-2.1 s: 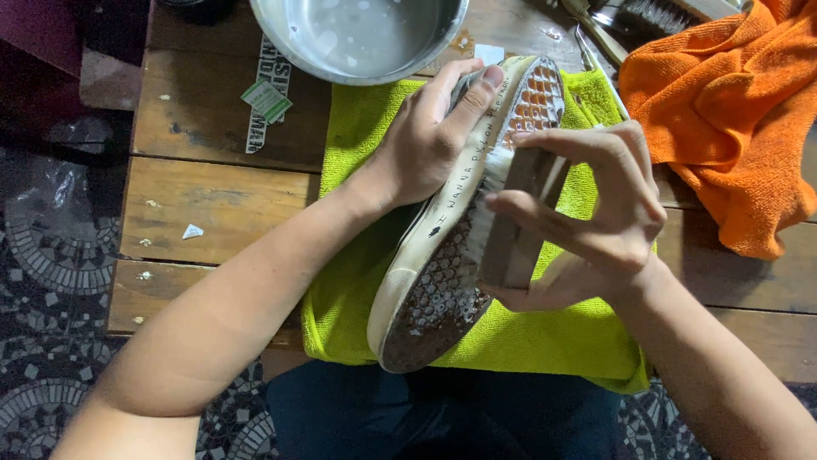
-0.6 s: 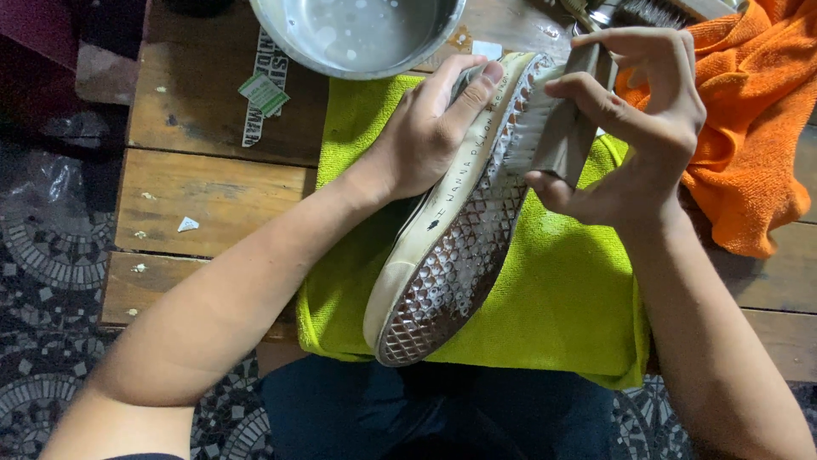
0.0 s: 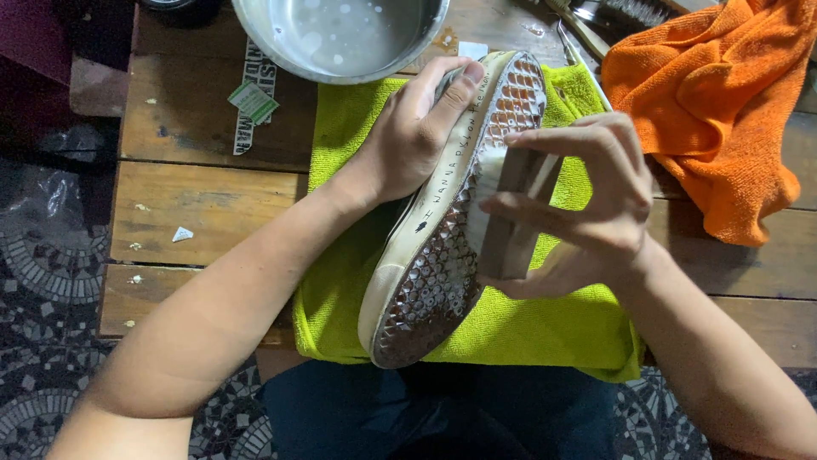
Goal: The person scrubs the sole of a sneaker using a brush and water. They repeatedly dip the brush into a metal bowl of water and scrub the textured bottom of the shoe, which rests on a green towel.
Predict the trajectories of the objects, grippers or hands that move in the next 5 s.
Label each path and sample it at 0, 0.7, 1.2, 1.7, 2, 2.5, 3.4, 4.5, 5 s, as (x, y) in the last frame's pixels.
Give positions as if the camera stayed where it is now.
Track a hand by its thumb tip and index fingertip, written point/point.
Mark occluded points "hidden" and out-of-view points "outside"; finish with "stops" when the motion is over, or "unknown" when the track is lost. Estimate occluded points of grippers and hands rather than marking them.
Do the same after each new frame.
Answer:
wooden scrub brush with white bristles: (511, 211) (522, 202) (479, 301) (454, 343) (431, 336) (386, 372) (419, 301) (554, 97) (451, 36)
left hand: (477, 74)/(485, 70) (471, 75)/(484, 69) (471, 78)/(487, 78) (469, 83)/(488, 80) (466, 93)/(484, 72) (465, 96)/(483, 101) (465, 90)/(481, 92) (457, 81)/(486, 80) (448, 69)/(468, 63)
right hand: (492, 247)/(507, 185) (482, 249)/(506, 179) (453, 322)/(471, 266) (419, 367)/(448, 312) (399, 371)/(441, 307) (360, 409)/(369, 356) (393, 317)/(417, 306) (526, 163)/(557, 55) unknown

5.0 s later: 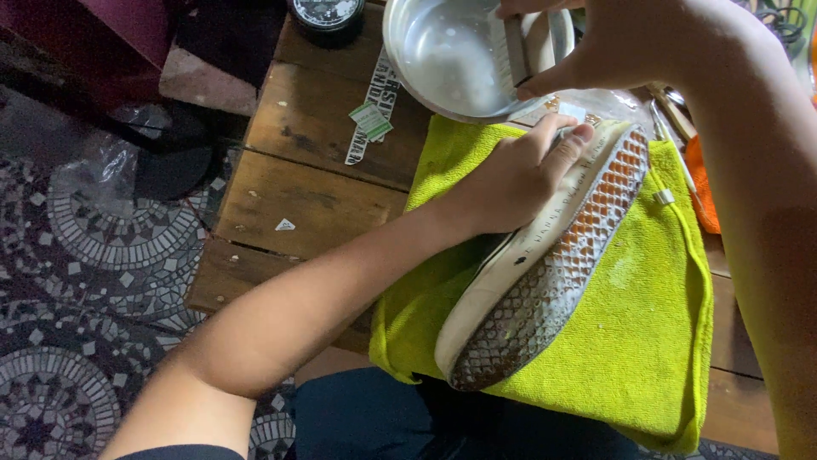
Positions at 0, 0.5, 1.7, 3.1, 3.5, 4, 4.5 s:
wooden scrub brush with white bristles: (577, 106) (510, 62) hidden (518, 365) (557, 325) (531, 341) (492, 378)
left hand: (587, 137)/(583, 130) (586, 136)/(588, 135) (590, 136)/(566, 119) (598, 147)/(590, 144) (597, 146)/(587, 146) stops

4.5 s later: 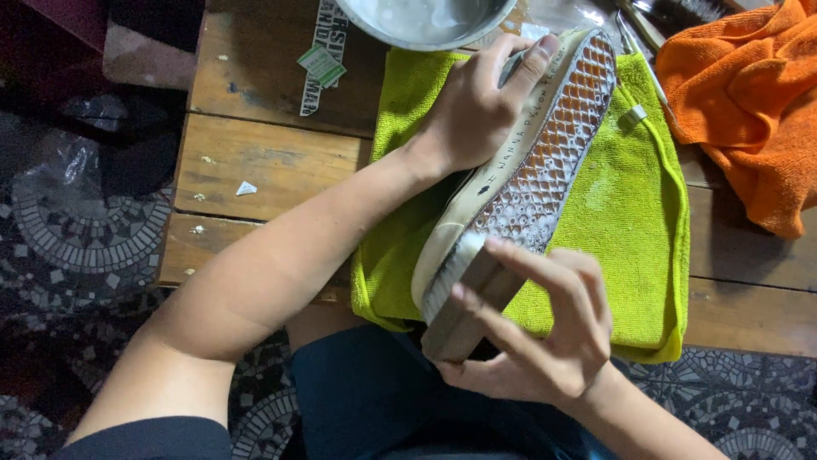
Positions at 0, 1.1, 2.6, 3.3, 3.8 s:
wooden scrub brush with white bristles: (465, 300) (561, 250) (517, 256) (519, 230) (516, 243)
left hand: (550, 47)/(544, 64) (556, 49)/(551, 61) (547, 54)/(544, 58) (546, 64)/(546, 50) (548, 59)/(546, 48)
right hand: (450, 323)/(471, 268) (531, 286)/(569, 242) (482, 288)/(488, 240) (475, 250)/(489, 206) (472, 268)/(490, 221)

